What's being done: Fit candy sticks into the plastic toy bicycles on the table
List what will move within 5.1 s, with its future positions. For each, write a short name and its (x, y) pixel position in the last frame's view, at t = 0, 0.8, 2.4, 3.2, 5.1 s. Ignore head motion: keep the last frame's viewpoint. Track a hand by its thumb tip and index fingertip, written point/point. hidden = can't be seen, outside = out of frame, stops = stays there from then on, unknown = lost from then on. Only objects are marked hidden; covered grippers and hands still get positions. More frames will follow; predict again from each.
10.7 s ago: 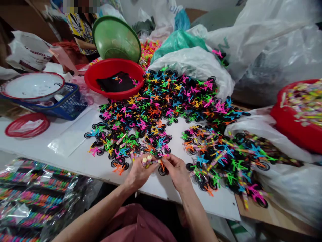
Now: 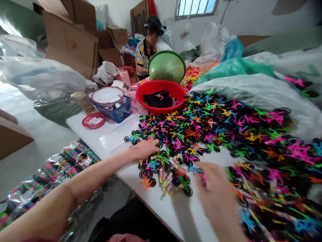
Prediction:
bunch of wrapped candy sticks: (166, 182) (166, 179) (175, 187) (186, 185) (172, 172)
left hand: (151, 150)/(155, 153) (157, 173)/(158, 175) (192, 181)/(191, 178) (195, 192)/(193, 187) (188, 182)/(185, 178)
right hand: (200, 172)/(195, 166) (179, 162)/(178, 160) (172, 196)/(178, 163) (217, 187)/(209, 179) (200, 208)/(199, 189)

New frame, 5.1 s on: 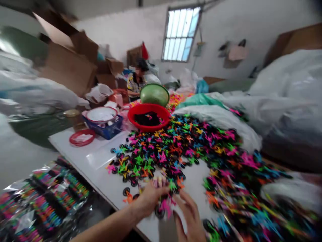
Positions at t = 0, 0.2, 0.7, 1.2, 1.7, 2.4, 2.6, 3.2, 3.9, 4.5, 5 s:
bunch of wrapped candy sticks: (159, 183) (163, 178) (158, 185) (162, 196) (162, 186) (162, 176) (155, 169) (157, 180) (163, 183) (160, 184) (157, 191)
pink toy bicycle: (166, 206) (168, 197) (173, 198) (175, 199) (248, 199) hidden hidden hidden hidden hidden hidden
orange toy bicycle: hidden hidden hidden hidden hidden hidden (183, 179) (172, 183) (245, 195) hidden hidden
blue toy bicycle: hidden hidden hidden hidden hidden hidden hidden hidden (184, 176) (173, 186) (170, 196)
left hand: (171, 187)/(169, 186) (171, 179)/(169, 178) (165, 190)/(164, 187) (170, 201)/(169, 201) (173, 197)/(172, 189) (170, 176)/(170, 175) (163, 170)/(161, 167) (168, 183)/(168, 184) (173, 192)/(173, 187) (169, 185)/(167, 189) (168, 198)/(165, 202)
right hand: (182, 210)/(180, 194) (174, 195)/(172, 194) (178, 198)/(176, 191) (177, 194)/(175, 189) (224, 193)/(224, 182) (175, 195)/(176, 185) (185, 182)/(184, 176) (175, 180)/(176, 174) (219, 186)/(219, 179) (180, 186)/(177, 188) (172, 193)/(173, 201)

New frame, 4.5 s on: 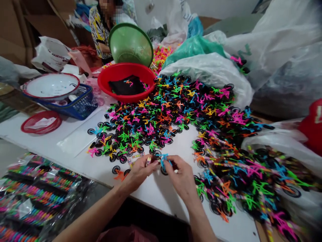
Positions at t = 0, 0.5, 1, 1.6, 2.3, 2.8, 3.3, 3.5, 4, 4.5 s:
bunch of wrapped candy sticks: (149, 161) (145, 168) (149, 161) (153, 154) (150, 166) hidden hidden hidden hidden hidden
bunch of wrapped candy sticks: (135, 159) (135, 159) (135, 159) (135, 159) (135, 159) (138, 152) (146, 169) (140, 170) (138, 159) (129, 175)
blue toy bicycle: (163, 161) (160, 172) (219, 158) hidden hidden hidden hidden hidden hidden hidden
blue toy bicycle: hidden hidden hidden (174, 144) (163, 167) hidden hidden hidden hidden hidden
green toy bicycle: (152, 147) (152, 147) (152, 147) (152, 147) (152, 147) (152, 147) (152, 147) (150, 143) (159, 200) (154, 183)
left hand: (158, 160)/(157, 163) (158, 173)/(155, 176) unknown
right hand: (170, 160)/(168, 161) (162, 168)/(164, 174) (215, 161)/(215, 159) (173, 145)/(171, 145) (165, 163)/(166, 169) (158, 168)/(152, 169) (161, 164)/(150, 156) (157, 151)/(149, 147) (165, 176)/(162, 168) (152, 176)/(150, 166)

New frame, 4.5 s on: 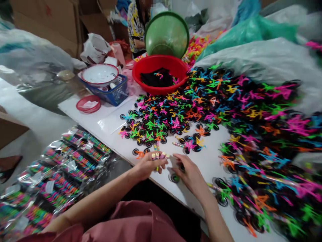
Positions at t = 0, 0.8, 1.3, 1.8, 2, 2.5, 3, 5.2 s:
bunch of wrapped candy sticks: (158, 158) (165, 152) (172, 163) (180, 151) (186, 156) (176, 142) (178, 153) (188, 146)
green toy bicycle: (177, 172) (178, 155) (185, 164) outside hidden hidden hidden hidden
yellow toy bicycle: (199, 143) (199, 143) (199, 143) (199, 143) (200, 138) (185, 155) (187, 155) hidden
orange toy bicycle: (202, 130) (202, 130) (202, 130) (202, 130) (202, 130) (202, 130) (202, 130) (188, 148)
left hand: (167, 160)/(167, 161) (176, 156)/(174, 156) (181, 163)/(177, 166) (192, 159)/(191, 154) (192, 158)/(192, 158) (187, 146)/(184, 145) (181, 157)/(182, 151) (195, 148)/(193, 148)
right hand: (175, 166)/(173, 156) (185, 153)/(184, 157) (186, 160)/(188, 168) (286, 164)/(293, 161) (209, 141)/(211, 134) (195, 155)/(191, 150) (194, 152)/(194, 159) (197, 158)/(194, 156)

